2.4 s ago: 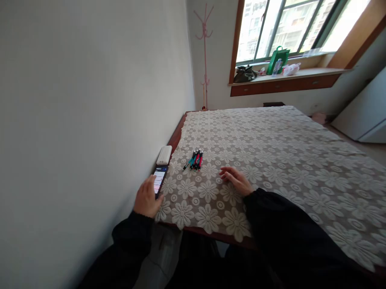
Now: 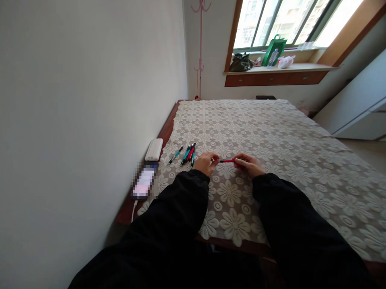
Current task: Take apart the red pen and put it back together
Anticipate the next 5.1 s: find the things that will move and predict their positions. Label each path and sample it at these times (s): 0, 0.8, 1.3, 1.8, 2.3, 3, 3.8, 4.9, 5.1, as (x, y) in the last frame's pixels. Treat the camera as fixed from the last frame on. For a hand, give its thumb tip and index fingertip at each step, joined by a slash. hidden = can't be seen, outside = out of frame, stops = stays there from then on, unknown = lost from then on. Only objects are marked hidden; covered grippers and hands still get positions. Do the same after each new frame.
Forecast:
red pen barrel: (232, 161) (229, 165) (228, 167) (227, 168) (231, 165) (229, 165) (232, 164) (246, 160) (245, 160)
left hand: (219, 161)/(220, 160) (225, 167)/(222, 164) (223, 166)/(223, 166) (222, 165)/(221, 171) (222, 163)/(219, 169) (220, 160)/(216, 171) (217, 162)/(221, 162) (215, 162)/(218, 161) (214, 162)/(217, 160)
right hand: (235, 159)/(235, 161) (231, 166)/(229, 168) (229, 167)/(232, 171) (229, 166)/(230, 169) (230, 165)/(229, 166) (229, 166)/(227, 165) (234, 163)/(230, 163) stops

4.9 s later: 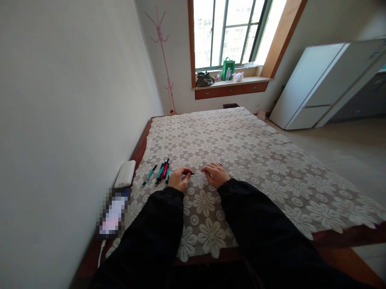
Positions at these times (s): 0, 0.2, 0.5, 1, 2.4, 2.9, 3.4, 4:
thin white pen refill: (199, 173) (199, 174) (200, 177) stops
left hand: (188, 175)/(191, 173) (187, 174)/(190, 172) (195, 179)/(194, 177) (189, 182)/(193, 177) (191, 181)/(192, 181) (190, 181)/(193, 181) (186, 178)/(191, 178) (188, 177)/(191, 176)
right hand: (205, 172)/(201, 173) (206, 173)/(202, 174) (203, 175)/(200, 177) (212, 166)/(208, 165) (203, 178)/(203, 178) (203, 176)/(203, 177) (207, 169)/(205, 168) (210, 169)/(209, 169)

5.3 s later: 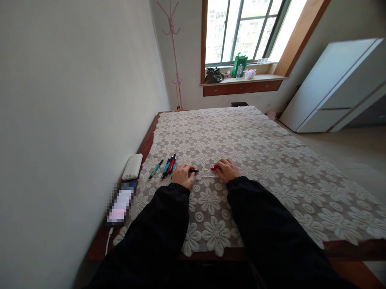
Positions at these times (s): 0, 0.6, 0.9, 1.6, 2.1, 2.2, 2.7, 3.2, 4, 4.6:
red pen barrel: (215, 169) (215, 169) (215, 169) (210, 168) (211, 169) (212, 169) (209, 170) (209, 171) (210, 171) (221, 159)
left hand: (193, 173)/(194, 170) (194, 173)/(195, 170) (195, 173)/(195, 170) (201, 175)/(202, 168) (202, 178)/(204, 170) (202, 178)/(204, 170) (203, 180)/(205, 170) (203, 181)/(205, 171) (204, 184)/(206, 173) (196, 183)/(201, 175)
right hand: (216, 168)/(214, 168) (217, 168)/(214, 168) (217, 168)/(214, 168) (209, 175)/(204, 169) (209, 174)/(205, 169) (212, 170)/(207, 166) (211, 172)/(205, 169) (212, 170)/(206, 169) (209, 171)/(207, 172) (222, 158)/(220, 157)

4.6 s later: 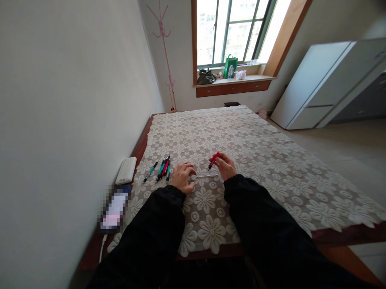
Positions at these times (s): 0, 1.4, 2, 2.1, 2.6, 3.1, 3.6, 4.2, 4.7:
red pen barrel: (215, 158) (211, 161) (213, 165) (212, 166) (209, 167) (212, 166) (210, 166) (208, 166) (203, 168)
thin white pen refill: (204, 177) (204, 177) (199, 166) (198, 166) (197, 166) (198, 165) (197, 165) (197, 167) (196, 169)
left hand: (191, 183)/(196, 175) (200, 179)/(199, 178) (188, 169)/(189, 169) (188, 169)/(190, 170) (189, 170)/(190, 170) (186, 169)/(188, 168) (187, 170)/(188, 169) (188, 170)/(189, 169) (190, 172)/(192, 172)
right hand: (215, 157)/(214, 156) (211, 162)/(207, 161) (210, 166)/(208, 166) (209, 166)/(207, 167) (206, 167)/(205, 168) (208, 165)/(207, 166) (207, 166)/(206, 167) (205, 168)/(203, 167) (202, 170)/(199, 170)

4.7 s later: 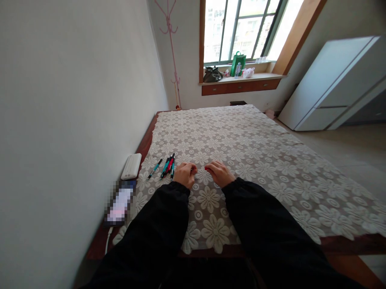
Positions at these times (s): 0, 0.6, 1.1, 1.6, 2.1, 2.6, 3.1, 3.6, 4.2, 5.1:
left hand: (195, 171)/(196, 170) (200, 171)/(201, 170) (199, 171)/(201, 171) (199, 177)/(198, 172) (197, 175)/(197, 174) (198, 174)/(198, 174) (197, 168)/(198, 168) (195, 172)/(196, 168) (201, 174)/(202, 172) (202, 175)/(204, 174)

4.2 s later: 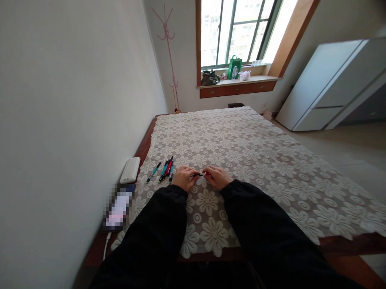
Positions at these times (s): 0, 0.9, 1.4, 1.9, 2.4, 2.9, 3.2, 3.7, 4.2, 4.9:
left hand: (199, 176)/(200, 174) (200, 177)/(202, 176) (199, 175)/(202, 173) (199, 175)/(202, 174) (199, 175)/(202, 174) (199, 174)/(202, 173) (197, 171)/(198, 175) (198, 174)/(198, 175) (195, 169)/(195, 174) (194, 168)/(194, 170)

